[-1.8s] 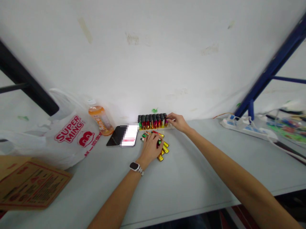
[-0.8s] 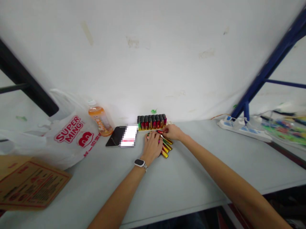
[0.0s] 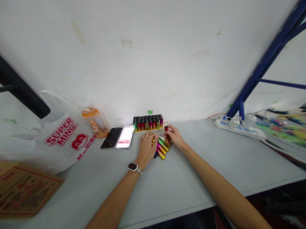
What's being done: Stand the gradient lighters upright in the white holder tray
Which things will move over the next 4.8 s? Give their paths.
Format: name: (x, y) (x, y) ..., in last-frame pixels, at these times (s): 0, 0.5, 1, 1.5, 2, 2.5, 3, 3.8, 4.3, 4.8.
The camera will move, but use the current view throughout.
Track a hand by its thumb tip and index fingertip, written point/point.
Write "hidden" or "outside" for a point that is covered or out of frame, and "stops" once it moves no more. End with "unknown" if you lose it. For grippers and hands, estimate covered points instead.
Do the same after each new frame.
red gradient lighter: (168, 129) (170, 133) (169, 133) (167, 134) (167, 134) (166, 136) (168, 135) (167, 125) (163, 125) (161, 124)
right hand: (165, 132)/(166, 130) (170, 126)/(169, 138) (169, 125)/(165, 136) (161, 132)/(165, 137) (162, 131)/(163, 137) (165, 131)/(164, 132) (169, 138)/(166, 134) (168, 122)/(168, 121) (162, 121)/(164, 122) (159, 122)/(161, 123)

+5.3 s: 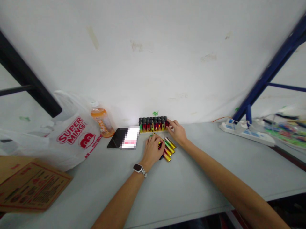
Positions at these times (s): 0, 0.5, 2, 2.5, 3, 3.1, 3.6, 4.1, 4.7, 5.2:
orange-gold gradient lighter: (171, 144) (171, 144) (173, 134) (175, 133) (173, 135) (173, 135) (175, 133) (174, 131) (177, 134) (175, 133)
right hand: (168, 127)/(167, 120) (168, 133)/(169, 124) (174, 129)/(174, 140) (170, 129)/(171, 135) unknown

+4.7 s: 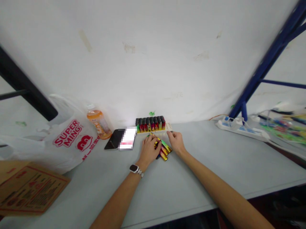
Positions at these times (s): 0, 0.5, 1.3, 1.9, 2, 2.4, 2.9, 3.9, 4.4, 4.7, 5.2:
orange-gold gradient lighter: (172, 133) (170, 133) (170, 121) (167, 119) stops
green gradient lighter: (166, 146) (166, 146) (166, 146) (166, 146) (166, 146) (166, 146) (166, 146) (170, 132) (172, 133) (173, 133) (171, 136)
left hand: (160, 143)/(160, 143) (160, 142)/(160, 143) (161, 142)/(161, 144) (161, 142)/(161, 144) (161, 142)/(161, 144) (161, 142)/(161, 144) (157, 139)/(158, 139) (167, 145)/(161, 135) (160, 140)/(159, 137) stops
right hand: (167, 131)/(172, 140) (165, 132)/(169, 138) (170, 121)/(170, 118) (166, 119)/(164, 119) (167, 119)/(164, 119) (166, 119)/(164, 116) (171, 126)/(167, 114) (168, 135)/(169, 135) unknown

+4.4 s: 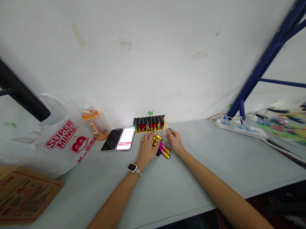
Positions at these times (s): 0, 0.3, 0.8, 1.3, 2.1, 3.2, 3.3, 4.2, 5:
green gradient lighter: (171, 132) (172, 133) (170, 136) (170, 135) (171, 131) (167, 120) stops
left hand: (159, 140)/(158, 137) (159, 142)/(158, 138) (159, 142)/(158, 138) (159, 142)/(158, 139) (159, 143)/(159, 139) (159, 144)/(159, 139) (159, 143)/(159, 139) (159, 144)/(159, 140) (145, 142)/(147, 137)

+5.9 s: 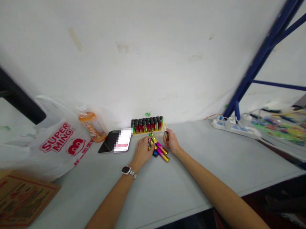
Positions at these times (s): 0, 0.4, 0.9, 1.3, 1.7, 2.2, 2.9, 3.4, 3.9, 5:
gold gradient lighter: (166, 135) (167, 136) (167, 136) (167, 136) (167, 135) (167, 132) (165, 122) (164, 122) (163, 122) hidden
left hand: (153, 143)/(152, 139) (153, 144)/(152, 139) (153, 144)/(152, 140) (154, 144)/(153, 140) (153, 144)/(153, 140) (154, 144)/(153, 140) (153, 144)/(153, 141) (153, 145)/(153, 141) (154, 144)/(153, 142) (144, 141)/(147, 140)
right hand: (167, 128)/(166, 140) (167, 130)/(166, 139) (168, 128)/(165, 140) (167, 130)/(165, 138) (167, 128)/(164, 138) (164, 128)/(163, 128) (163, 122)/(163, 121) (164, 121)/(163, 122) (163, 122)/(160, 120) (152, 135)/(155, 135)

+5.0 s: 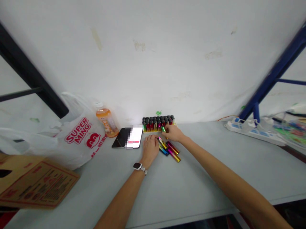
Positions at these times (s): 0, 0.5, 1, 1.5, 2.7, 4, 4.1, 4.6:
green gradient lighter: (164, 130) (176, 131) (179, 135) (178, 135) (180, 133) (179, 126) (179, 125) (175, 122)
left hand: (155, 139)/(158, 138) (161, 140)/(160, 139) stops
right hand: (163, 134)/(166, 134) (174, 132)/(172, 133) (179, 127)/(178, 139) (178, 129)/(178, 138) (176, 132)/(175, 139) (179, 127)/(179, 125) (179, 127)/(178, 125) (176, 121)/(174, 120)

